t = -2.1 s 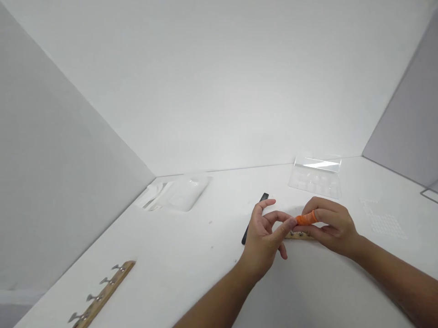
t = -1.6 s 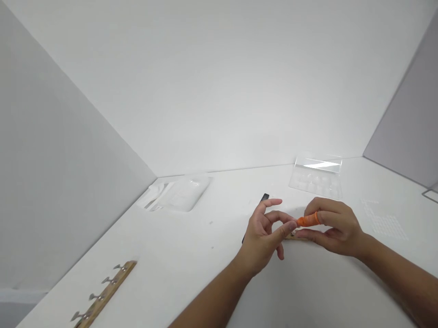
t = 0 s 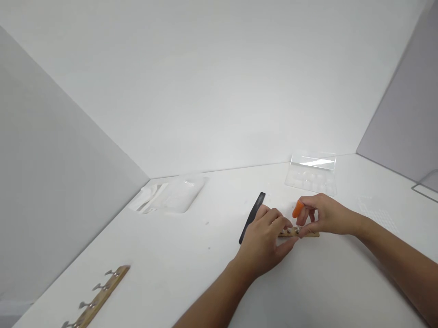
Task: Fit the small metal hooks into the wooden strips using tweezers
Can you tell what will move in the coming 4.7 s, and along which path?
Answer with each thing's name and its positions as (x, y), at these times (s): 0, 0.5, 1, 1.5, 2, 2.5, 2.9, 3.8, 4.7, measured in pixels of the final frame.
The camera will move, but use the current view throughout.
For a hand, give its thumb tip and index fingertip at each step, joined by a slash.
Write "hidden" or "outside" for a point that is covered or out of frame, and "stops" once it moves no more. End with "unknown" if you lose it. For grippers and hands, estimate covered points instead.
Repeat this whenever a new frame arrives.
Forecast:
left hand: (295, 236)/(291, 231) (292, 232)/(302, 233) (299, 229)/(302, 232) (298, 227)/(299, 235) (297, 228)/(302, 226) (246, 213)/(261, 200) (255, 218)/(261, 218) (257, 209)/(259, 208) (252, 208)/(253, 206)
right hand: (299, 236)/(298, 221) (300, 235)/(301, 221) (298, 218)/(293, 203) (299, 204)/(296, 199) (306, 190)/(303, 197) (305, 197)/(298, 201) (306, 196)/(300, 195) (302, 206)/(292, 202) (308, 192)/(309, 188)

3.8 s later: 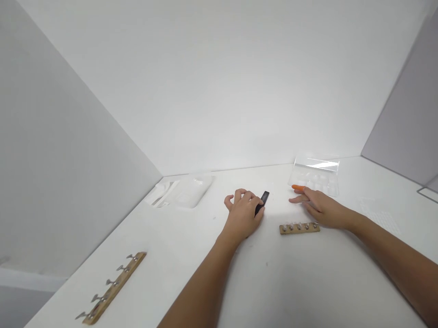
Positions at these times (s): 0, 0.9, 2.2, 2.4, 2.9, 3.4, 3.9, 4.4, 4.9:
flat black tweezers-like tool: (257, 210) (255, 205) (250, 188) (248, 188) (251, 189) (253, 189) (256, 190) stops
left hand: (260, 207)/(262, 206) (256, 206)/(256, 204) (247, 191)/(251, 184) (246, 192)/(250, 183) (247, 193)/(251, 185) (248, 193)/(251, 185) (250, 195)/(253, 189) stops
right hand: (303, 204)/(293, 201) (310, 192)/(311, 188) (325, 188)/(321, 181) (323, 194)/(321, 190) (322, 203)/(316, 201) (318, 200)/(308, 194) (310, 195)/(305, 198) (318, 183)/(323, 185) (343, 166)/(343, 172)

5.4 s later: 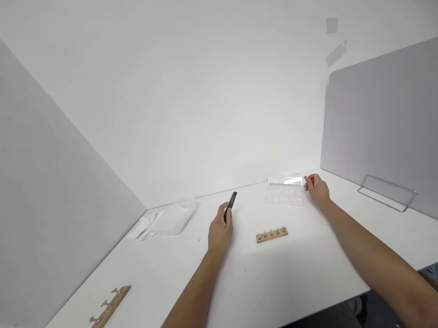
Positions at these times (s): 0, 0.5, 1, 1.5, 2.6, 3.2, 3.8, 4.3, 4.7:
left hand: (229, 209)/(230, 205) (233, 213)/(231, 211) (233, 212)/(233, 212) (234, 212)/(238, 213) stops
right hand: (306, 177)/(308, 182) (300, 183)/(304, 188) (298, 185)/(306, 191) (298, 183)/(303, 191) (290, 191)/(297, 193) (290, 189)/(296, 191) (294, 188)/(299, 188) (295, 185)/(299, 187) (302, 182)/(302, 177)

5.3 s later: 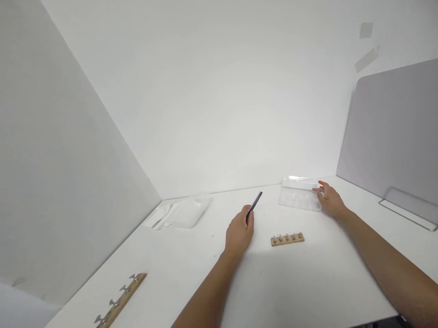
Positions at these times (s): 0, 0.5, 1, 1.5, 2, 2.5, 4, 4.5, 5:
right hand: (318, 192)/(317, 183) (318, 192)/(317, 183) (317, 193)/(316, 183) (316, 194)/(316, 183) (315, 192)/(313, 181) (299, 198)/(289, 191) (287, 201)/(281, 197) stops

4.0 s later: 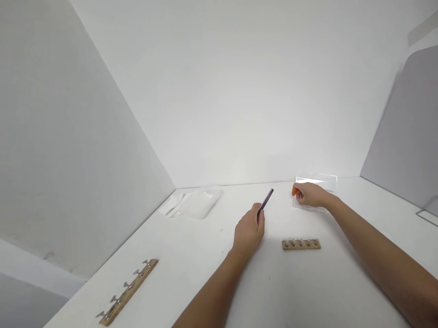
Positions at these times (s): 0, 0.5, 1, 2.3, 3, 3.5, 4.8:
flat black tweezers-like tool: (262, 207) (263, 206) (263, 206) (270, 221) stops
left hand: (260, 212)/(263, 214) (261, 212)/(263, 214) (261, 212)/(264, 214) (265, 212)/(265, 206) (270, 211)/(270, 209) (270, 208)/(271, 204) (274, 210)/(273, 208)
right hand: (302, 201)/(295, 197) (299, 202)/(293, 199) (300, 202)/(294, 198) (276, 200)/(280, 196) (268, 208)/(273, 202) stops

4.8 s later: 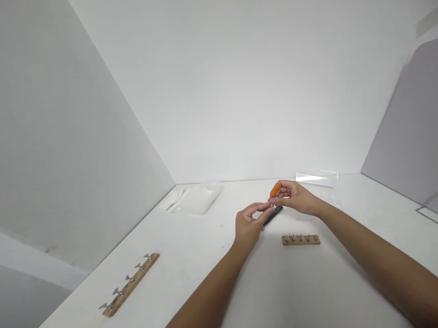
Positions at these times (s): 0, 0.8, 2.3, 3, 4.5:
left hand: (275, 206)/(274, 204) (275, 209)/(276, 206) (271, 206)/(270, 208) (272, 206)/(270, 209) (282, 220)/(286, 214)
right hand: (270, 203)/(274, 198) (274, 203)/(276, 199) (271, 206)/(271, 195) (270, 206)/(272, 199) (295, 217)/(297, 203)

